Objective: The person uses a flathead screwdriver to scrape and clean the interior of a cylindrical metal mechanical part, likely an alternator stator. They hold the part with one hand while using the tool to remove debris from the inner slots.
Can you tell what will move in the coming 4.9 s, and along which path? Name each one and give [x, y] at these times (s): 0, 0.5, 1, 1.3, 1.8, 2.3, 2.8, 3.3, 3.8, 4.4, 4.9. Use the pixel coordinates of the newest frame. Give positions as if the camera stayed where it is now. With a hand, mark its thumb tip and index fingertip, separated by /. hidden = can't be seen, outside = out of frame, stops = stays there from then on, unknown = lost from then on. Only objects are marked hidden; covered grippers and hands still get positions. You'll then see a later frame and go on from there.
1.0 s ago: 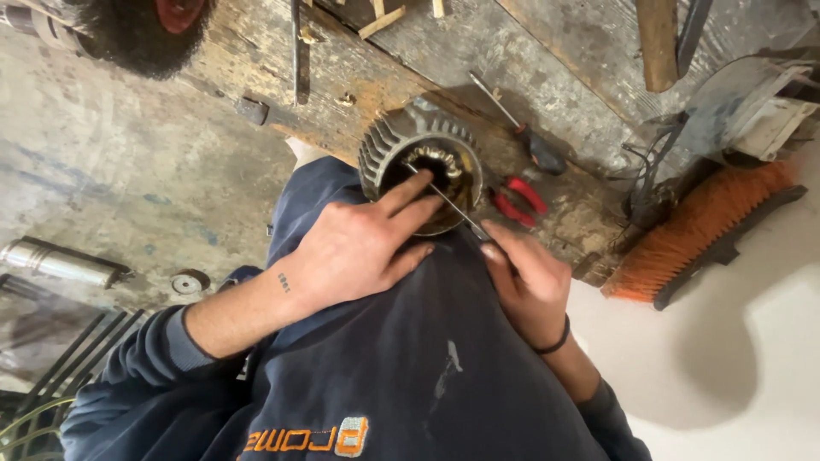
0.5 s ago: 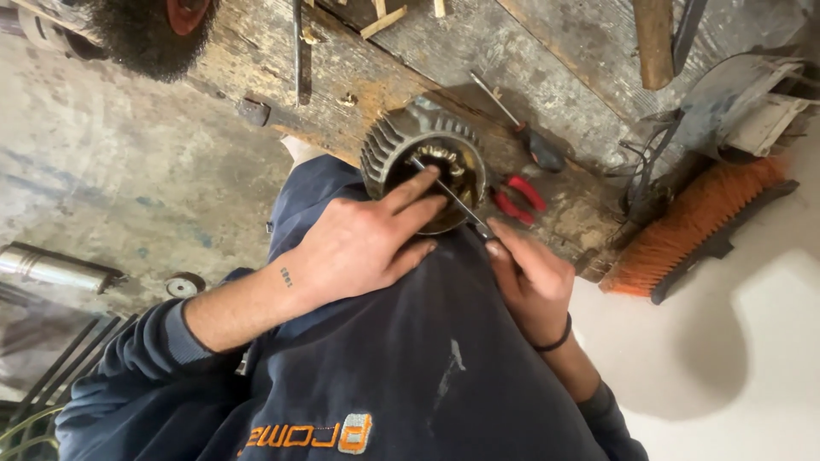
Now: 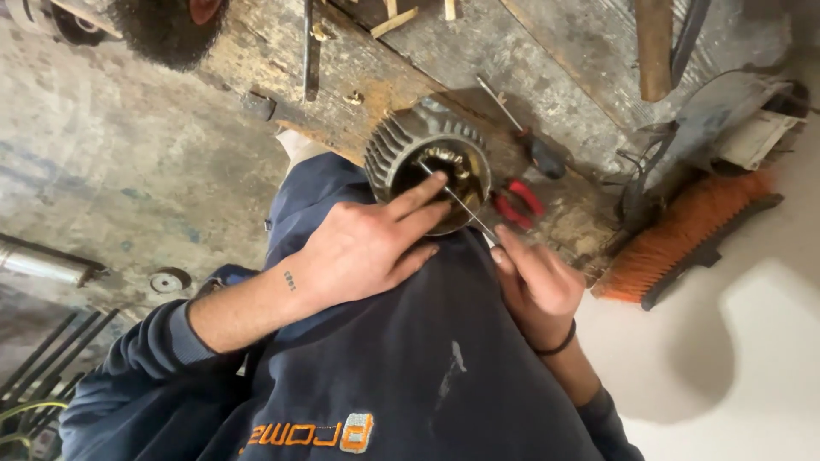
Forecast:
finned metal stator housing: [428, 166] [432, 167] [431, 168] [434, 163] [442, 165] [452, 169] [458, 161] [453, 169] [451, 179] stops
flathead screwdriver with dark handle: [479, 224] [482, 224] [481, 215] [478, 222] [481, 225] [493, 232] [505, 233] [517, 235] [515, 230] [510, 232] [504, 228]
left hand: [427, 256]/[441, 209] [429, 253]/[438, 208] [432, 253]/[438, 211] [432, 253]/[442, 213] [433, 254]/[446, 214] [436, 255]/[448, 217] [433, 251]/[448, 225] [433, 252]/[448, 221] [420, 180]/[435, 156] [418, 174]/[424, 160] [420, 172]/[429, 160]
right hand: [495, 248]/[502, 228] [491, 246]/[499, 223] [494, 234]/[500, 211] [495, 247]/[499, 223] [496, 252]/[501, 229] [501, 257]/[506, 227] [467, 208]/[473, 183] [526, 260]/[542, 246] [527, 248]/[537, 231] [522, 248]/[530, 230] [512, 242]/[519, 227]

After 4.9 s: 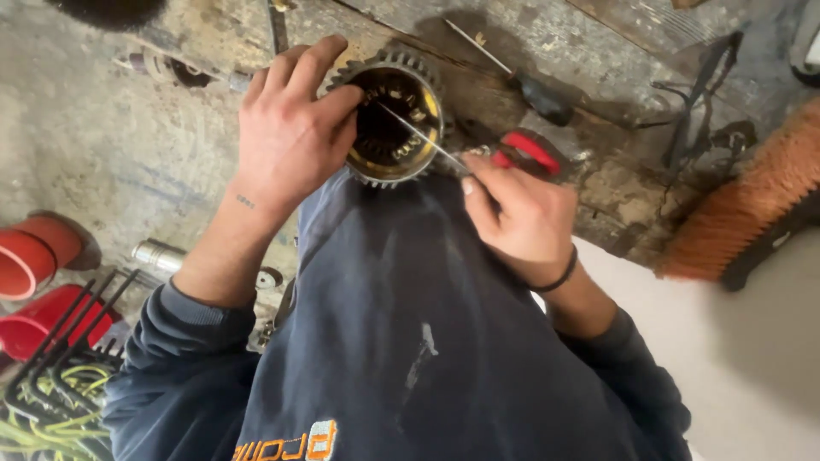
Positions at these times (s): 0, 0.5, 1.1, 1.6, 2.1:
finned metal stator housing: [388, 120] [380, 118] [381, 116] [363, 105] [361, 109]
flathead screwdriver with dark handle: [452, 160] [434, 162] [436, 160] [421, 153] [419, 161]
left hand: [348, 115]/[351, 99] [339, 111]/[348, 95] [338, 120]/[339, 100] [381, 181]/[394, 134] [381, 179]/[388, 133]
right hand: [468, 176]/[469, 155] [453, 185]/[453, 162] [454, 181]/[455, 161] [443, 175]/[441, 153] [440, 180]/[434, 159]

